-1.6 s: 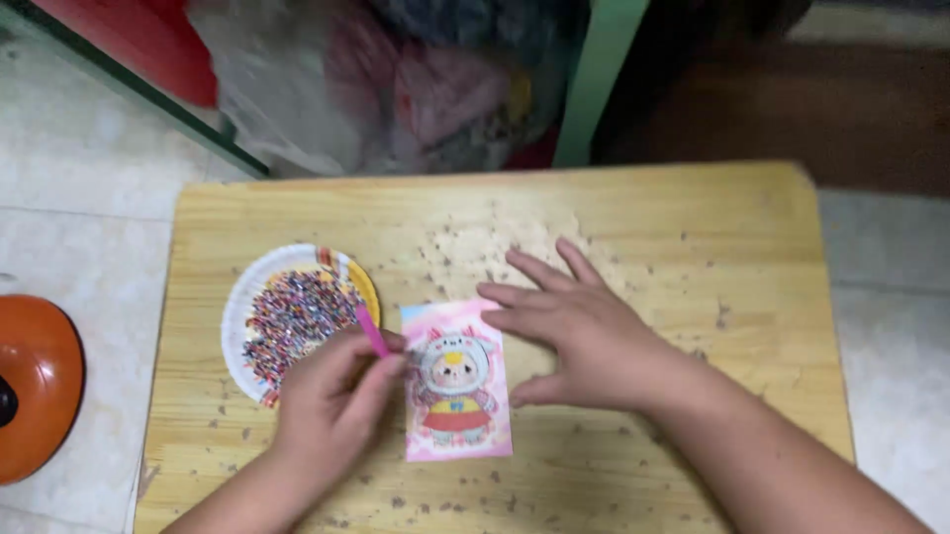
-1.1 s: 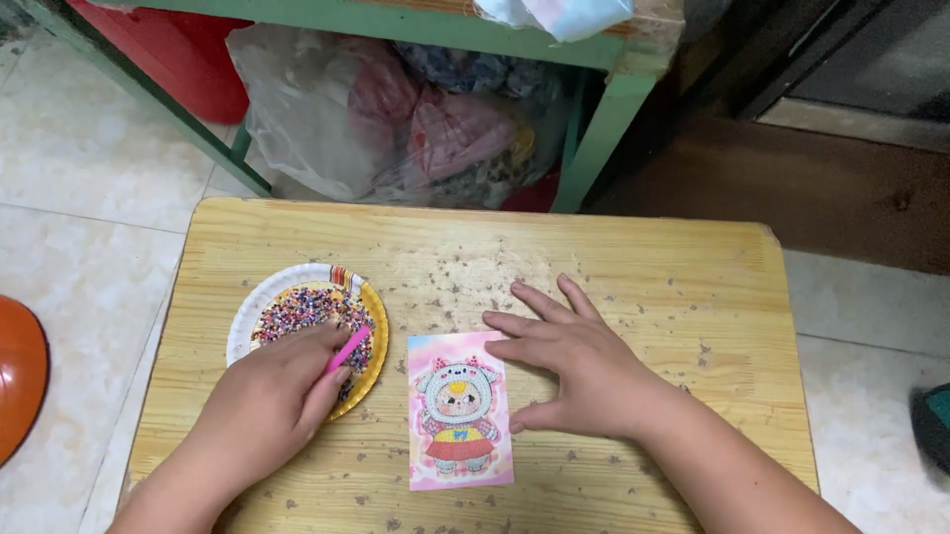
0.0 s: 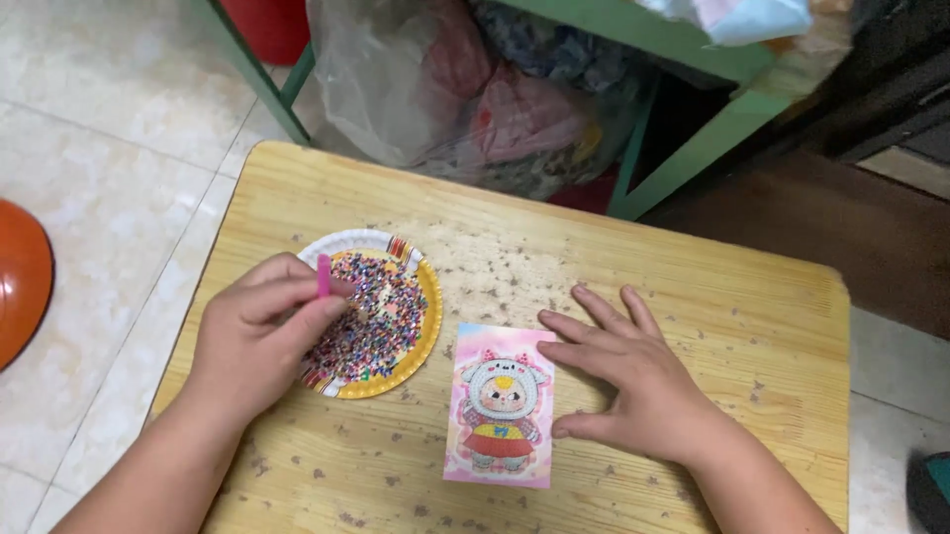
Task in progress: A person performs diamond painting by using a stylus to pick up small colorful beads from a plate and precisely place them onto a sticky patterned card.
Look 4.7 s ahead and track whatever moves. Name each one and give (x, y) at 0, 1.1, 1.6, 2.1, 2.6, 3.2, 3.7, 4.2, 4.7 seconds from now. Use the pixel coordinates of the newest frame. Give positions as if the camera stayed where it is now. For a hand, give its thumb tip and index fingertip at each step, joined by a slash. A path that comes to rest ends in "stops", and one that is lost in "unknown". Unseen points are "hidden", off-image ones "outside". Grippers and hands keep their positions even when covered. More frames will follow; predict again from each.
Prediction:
pink stylus pen: (324, 279) (331, 286) (348, 299) (357, 303) (358, 300) (354, 291) (350, 287) (342, 281) (319, 273)
left hand: (343, 302)/(350, 285) (358, 302)/(368, 295) (373, 303)/(380, 288) (380, 304)/(386, 290) (380, 300)/(386, 289) (378, 299)/(382, 290) (374, 294)/(378, 285) (364, 288)/(383, 288) (344, 286)/(349, 284)

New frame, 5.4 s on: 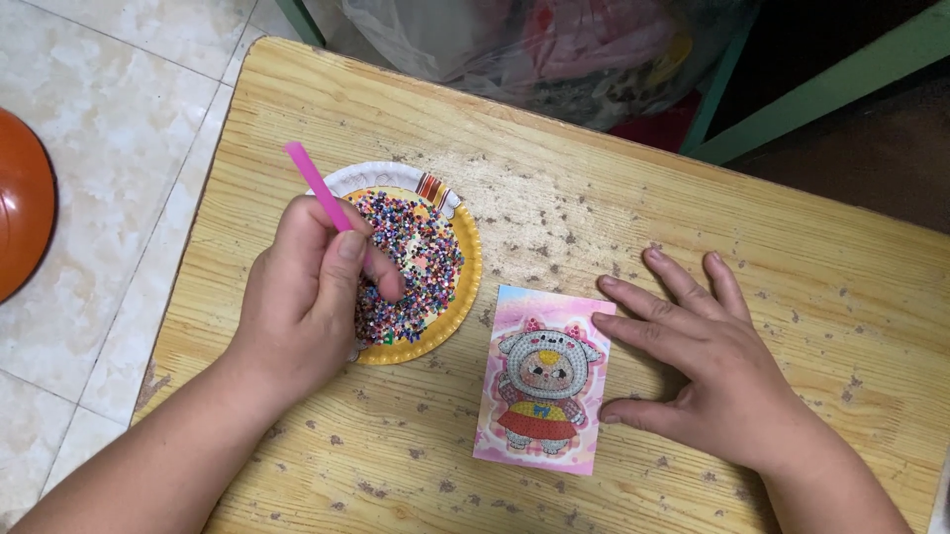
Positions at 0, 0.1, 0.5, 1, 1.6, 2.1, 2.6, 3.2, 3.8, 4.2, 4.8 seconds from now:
pink stylus pen: (328, 202) (330, 198) (331, 197) (369, 236) (384, 253) (380, 248) (479, 374) (552, 441) (550, 441) (546, 437) (336, 212)
left hand: (357, 233)/(365, 236) (358, 236)/(365, 239) (354, 237)/(370, 250) (411, 261)/(400, 247) (421, 261)/(420, 244) (416, 256)/(415, 239) (509, 391)/(523, 381) (574, 447)/(582, 434) (573, 446)/(580, 432) (571, 444)/(580, 432) (371, 214)/(385, 220)

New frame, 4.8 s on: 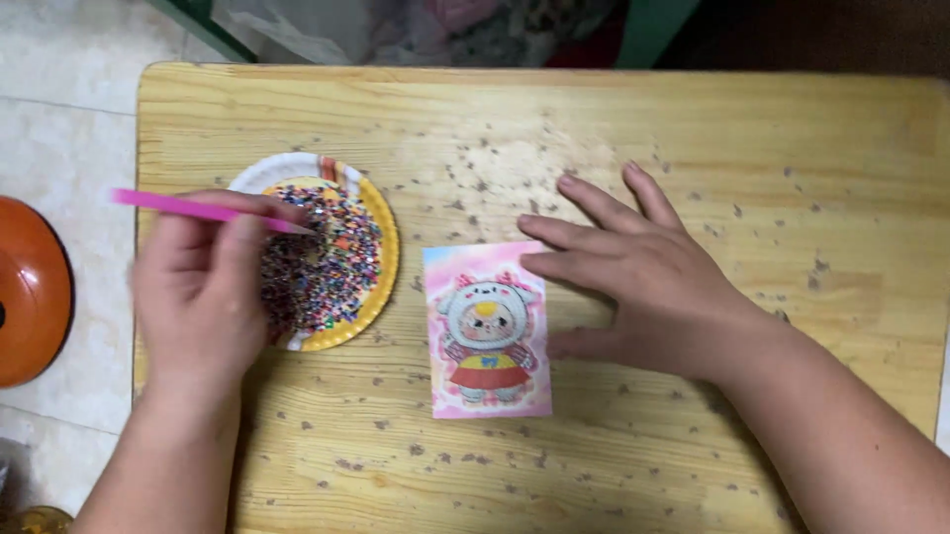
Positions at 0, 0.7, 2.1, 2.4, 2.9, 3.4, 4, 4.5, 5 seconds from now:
pink stylus pen: (212, 212) (274, 220) (420, 346) (437, 344) (438, 344) (443, 344) (222, 211) (312, 244) (286, 231)
left hand: (252, 207)/(269, 210) (306, 219)/(320, 215) (453, 349)/(466, 325) (470, 345)/(481, 323) (469, 346)/(480, 324) (475, 344)/(486, 325) (255, 211)/(274, 218) (316, 273)/(300, 291) (317, 230)/(332, 221)

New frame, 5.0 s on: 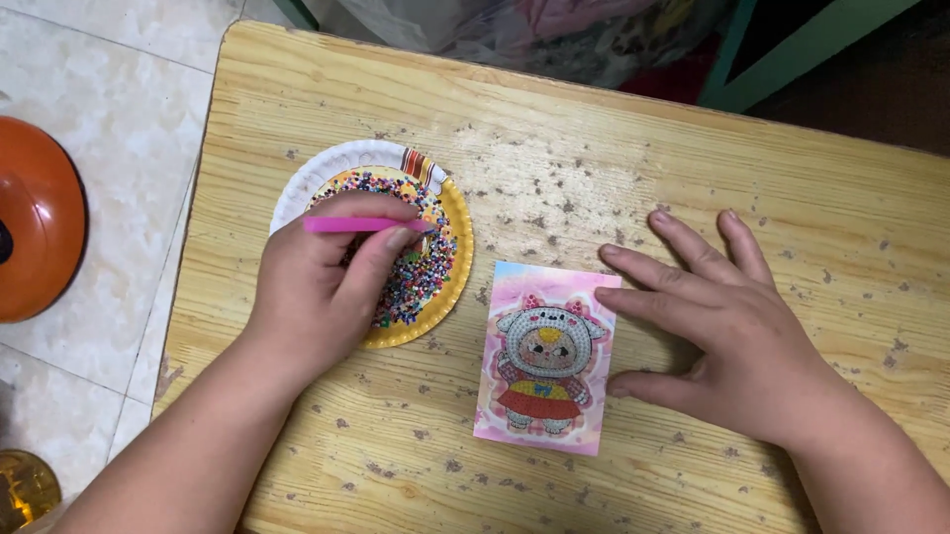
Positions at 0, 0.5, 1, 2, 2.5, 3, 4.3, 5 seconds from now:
pink stylus pen: (368, 224) (390, 231) (385, 241) (508, 374) (511, 374) (507, 367) (385, 239) (370, 215)
left hand: (401, 228)/(415, 220) (424, 239)/(430, 225) (420, 244)/(436, 239) (538, 372)/(555, 354) (540, 372)/(557, 354) (538, 370)/(555, 348) (389, 278)/(367, 287) (398, 230)/(399, 217)

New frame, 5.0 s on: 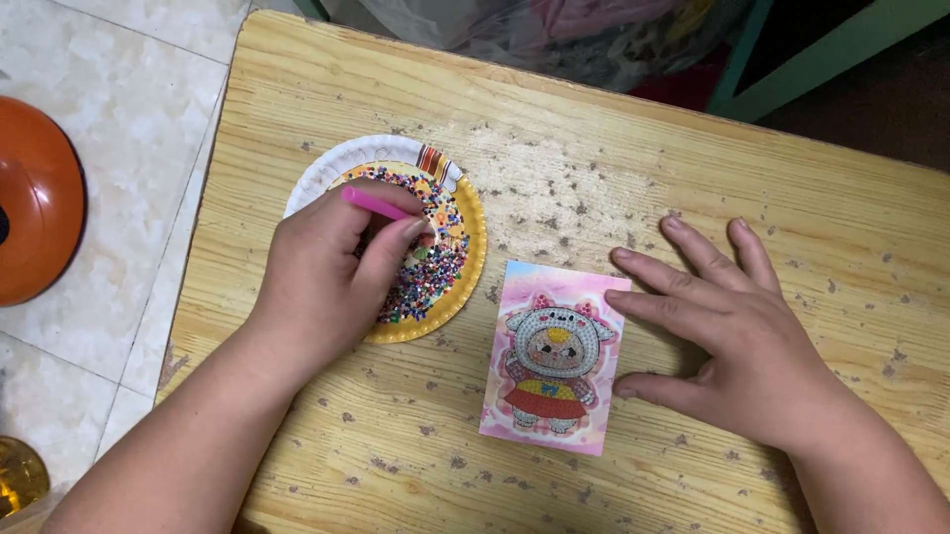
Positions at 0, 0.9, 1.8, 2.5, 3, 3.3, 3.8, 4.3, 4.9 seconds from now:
pink stylus pen: (384, 209) (366, 193) (393, 213) (489, 343) (522, 366) (522, 364) (527, 366) (435, 295) (412, 228)
left hand: (412, 225)/(414, 212) (386, 198)/(402, 195) (418, 217)/(423, 210) (511, 356)/(537, 342) (543, 370)/(561, 358) (545, 369)/(559, 356) (547, 370)/(563, 356) (464, 298)/(477, 286) (414, 256)/(424, 253)

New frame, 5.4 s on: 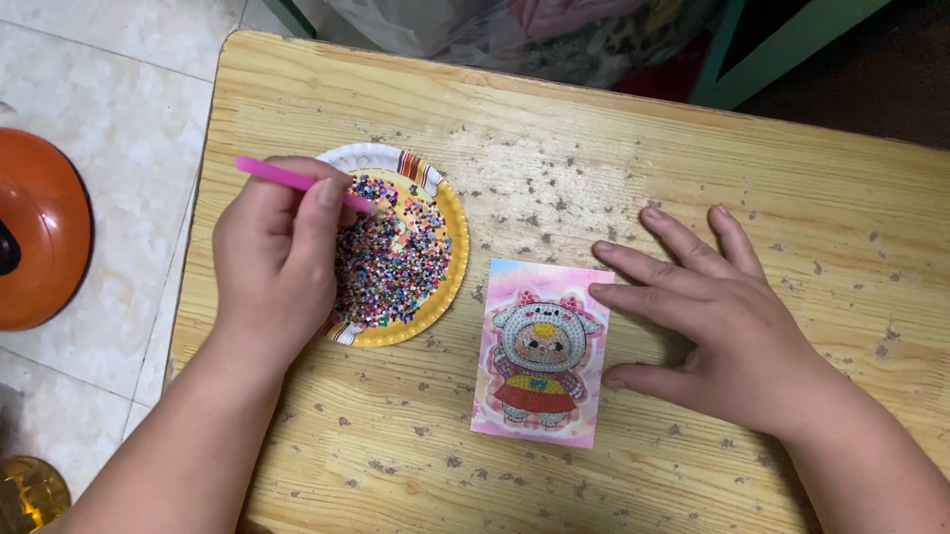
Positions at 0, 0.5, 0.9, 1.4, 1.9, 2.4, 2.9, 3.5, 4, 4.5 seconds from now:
pink stylus pen: (307, 185) (316, 184) (317, 181) (311, 179) (318, 182) (454, 335) (491, 354) (494, 358) (492, 360) (483, 358)
left hand: (329, 181)/(347, 191) (339, 182)/(346, 188) (337, 178)/(346, 195) (329, 176)/(334, 198) (339, 185)/(341, 205) (489, 343)/(508, 339) (520, 365)/(527, 348) (524, 367)/(529, 348) (521, 368)/(534, 352) (515, 367)/(523, 350)

